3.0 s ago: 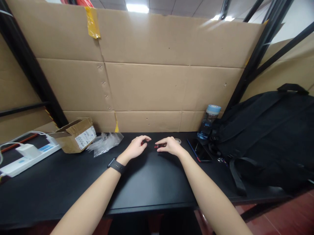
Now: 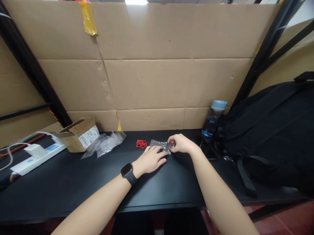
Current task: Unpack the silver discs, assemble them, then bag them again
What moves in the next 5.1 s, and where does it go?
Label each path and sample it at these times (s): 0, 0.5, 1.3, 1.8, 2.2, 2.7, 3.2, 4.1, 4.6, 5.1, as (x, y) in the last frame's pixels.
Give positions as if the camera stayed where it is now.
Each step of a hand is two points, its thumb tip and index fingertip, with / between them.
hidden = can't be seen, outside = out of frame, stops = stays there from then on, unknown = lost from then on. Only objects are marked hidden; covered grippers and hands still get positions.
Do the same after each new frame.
silver disc with red pin: (171, 144) (170, 147) (166, 150) (165, 147) (163, 145) (161, 146) (162, 144) stops
left hand: (165, 160)/(169, 154) (164, 163)/(169, 156) (164, 164)/(168, 157) (162, 163)/(167, 156) (160, 163)/(165, 156) (157, 164)/(164, 157) (154, 156)/(158, 154) (156, 144)/(155, 148) (157, 149)/(165, 145) (157, 150)/(162, 143)
right hand: (173, 150)/(168, 145) (173, 155)/(168, 147) (171, 153)/(167, 148) (165, 151)/(167, 147) (162, 148)/(164, 142) (162, 147)/(165, 141) (164, 144)/(163, 142) (168, 144)/(167, 146) (166, 143)/(167, 145) (167, 146)/(160, 140)

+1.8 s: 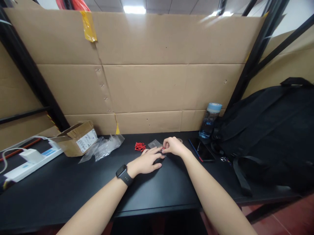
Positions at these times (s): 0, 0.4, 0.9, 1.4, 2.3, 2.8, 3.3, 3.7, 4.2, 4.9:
silver disc with red pin: (163, 149) (161, 147) (159, 148) (160, 147) (161, 146) (162, 146) (162, 146) (159, 146) (163, 149) (158, 139)
small clear plastic bag: (156, 146) (156, 145) (156, 146) (159, 147) (159, 146) (161, 146) (161, 146) (159, 146) (163, 150) (157, 139)
left hand: (160, 166)/(165, 158) (158, 165)/(164, 158) (156, 166)/(162, 160) (153, 158)/(157, 157) (155, 146)/(154, 150) (155, 151)/(163, 147) (156, 153)/(160, 145) (153, 150)/(159, 144) (158, 154)/(163, 150) (145, 145)/(149, 144)
right hand: (164, 153)/(165, 149) (160, 151)/(163, 144) (161, 149)/(163, 144) (162, 147)/(162, 144) (167, 146)/(166, 148) (165, 145)/(166, 147) (165, 149)/(158, 143) (162, 145)/(159, 145) (165, 145)/(165, 143) (161, 141)/(159, 139)

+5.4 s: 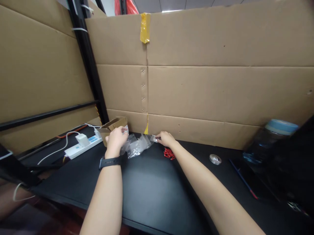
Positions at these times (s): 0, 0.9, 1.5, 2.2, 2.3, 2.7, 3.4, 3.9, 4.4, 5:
small clear plastic bag: (126, 136) (168, 139) (244, 183) (247, 181) stops
silver metal disc: (215, 159) (214, 158) (214, 158) (214, 158) (214, 157) (213, 155) (201, 153) (196, 157) stops
left hand: (127, 132)/(128, 130) (158, 134)/(162, 125) (190, 165)/(195, 158) (177, 152)/(184, 146) (171, 150)/(178, 147) (174, 159)/(174, 159) (187, 156)/(188, 157) (190, 156)/(191, 156) stops
right hand: (157, 140)/(155, 137) (214, 153)/(211, 148) (215, 161)/(212, 155) (216, 161)/(212, 156) (216, 161)/(213, 156) (215, 159)/(211, 154) (202, 160)/(200, 149) (199, 165)/(197, 150) (198, 167)/(197, 150) (197, 166)/(196, 151)

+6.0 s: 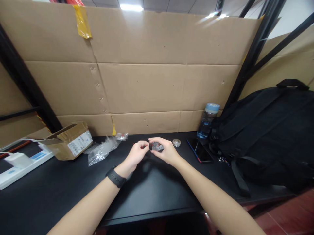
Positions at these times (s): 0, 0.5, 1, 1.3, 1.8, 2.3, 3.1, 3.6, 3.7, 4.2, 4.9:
silver metal disc: (151, 146) (153, 145) (152, 152) (156, 156) (160, 157) (161, 162) (160, 166) stops
silver metal disc: (177, 142) (177, 142) (177, 142) (177, 142) (177, 142) (177, 142) (175, 141) (176, 142) (175, 141) (175, 142) (157, 142)
small red pin: (149, 145) (149, 143) (151, 154) (154, 154) (159, 153) (162, 159) (160, 164) stops
small red pin: hidden hidden hidden hidden hidden hidden hidden (143, 150) (143, 149) (144, 144) (151, 144)
left hand: (151, 145)/(152, 147) (151, 145)/(151, 145) (143, 138)/(147, 140) (156, 155)/(157, 152) (159, 158)/(162, 156) (151, 152)/(153, 152) (139, 150)/(139, 150) (140, 149)/(140, 151) (141, 149)/(140, 151) (143, 144)/(142, 146) (150, 144)/(151, 145)
right hand: (153, 151)/(150, 142) (155, 145)/(154, 144) (156, 151)/(155, 153) (157, 153)/(157, 155) (160, 149)/(160, 151) (161, 157)/(162, 159) (173, 143)/(171, 140) (177, 145)/(174, 140) (177, 144)/(174, 140) (177, 145)/(175, 140) (159, 149)/(158, 137)

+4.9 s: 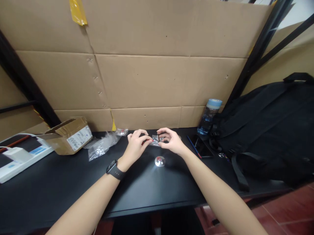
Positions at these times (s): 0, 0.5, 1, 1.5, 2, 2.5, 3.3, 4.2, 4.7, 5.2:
silver metal disc: (160, 161) (160, 161) (160, 161) (160, 161) (160, 161) (160, 161) (160, 161) (155, 140) stops
silver metal disc: (158, 138) (154, 140) (153, 141) (154, 140) (157, 146) (162, 149) (170, 155) (156, 140) stops
small red pin: (152, 140) (153, 141) (151, 141) (154, 141) (158, 145) (164, 146) (171, 151) hidden hidden hidden
left hand: (151, 140)/(152, 141) (152, 140)/(152, 141) (150, 141)/(151, 142) (152, 142)/(153, 142) (154, 146)/(156, 143) (158, 150)/(160, 146) (161, 159)/(160, 160) (153, 141)/(153, 142) (151, 140)/(151, 141) (151, 140)/(151, 141)
right hand: (160, 145)/(159, 133) (155, 147)/(155, 135) (154, 148)/(155, 140) (156, 143)/(154, 145) (159, 145)/(159, 147) (166, 145)/(166, 147) (172, 155)/(172, 153) (159, 142)/(159, 144) (157, 141)/(158, 142) (156, 143)/(156, 135)

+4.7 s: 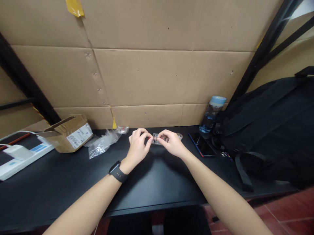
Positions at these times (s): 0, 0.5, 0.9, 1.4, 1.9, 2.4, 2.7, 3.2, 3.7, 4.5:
silver metal disc: (154, 138) (154, 138) (155, 139) (158, 148) (159, 149) (155, 140) (155, 141) (159, 141) (167, 128) (178, 123)
silver metal disc: (156, 138) (156, 138) (157, 139) (156, 139) (167, 130) (158, 138) (158, 140) (159, 140) (167, 126) (178, 122)
small red pin: hidden hidden hidden (159, 151) (157, 148) (155, 144) (156, 147) (157, 146) hidden hidden
small red pin: hidden hidden hidden hidden (163, 130) (159, 135) (158, 138) (162, 139) (164, 125) (178, 119)
left hand: (152, 138)/(152, 139) (151, 138)/(151, 138) (152, 138)/(152, 138) (152, 138)/(153, 138) (157, 153)/(160, 151) (153, 139)/(155, 140) (156, 141)/(151, 138) (151, 137)/(152, 137) (153, 143)/(155, 141) (152, 144)/(155, 140)
right hand: (158, 139)/(158, 140) (157, 141)/(157, 133) (153, 147)/(153, 133) (153, 145)/(153, 133) (164, 136)/(165, 126) (158, 141)/(162, 140) (159, 146)/(160, 141) (162, 146)/(156, 137) (172, 125)/(167, 121) (183, 119)/(178, 120)

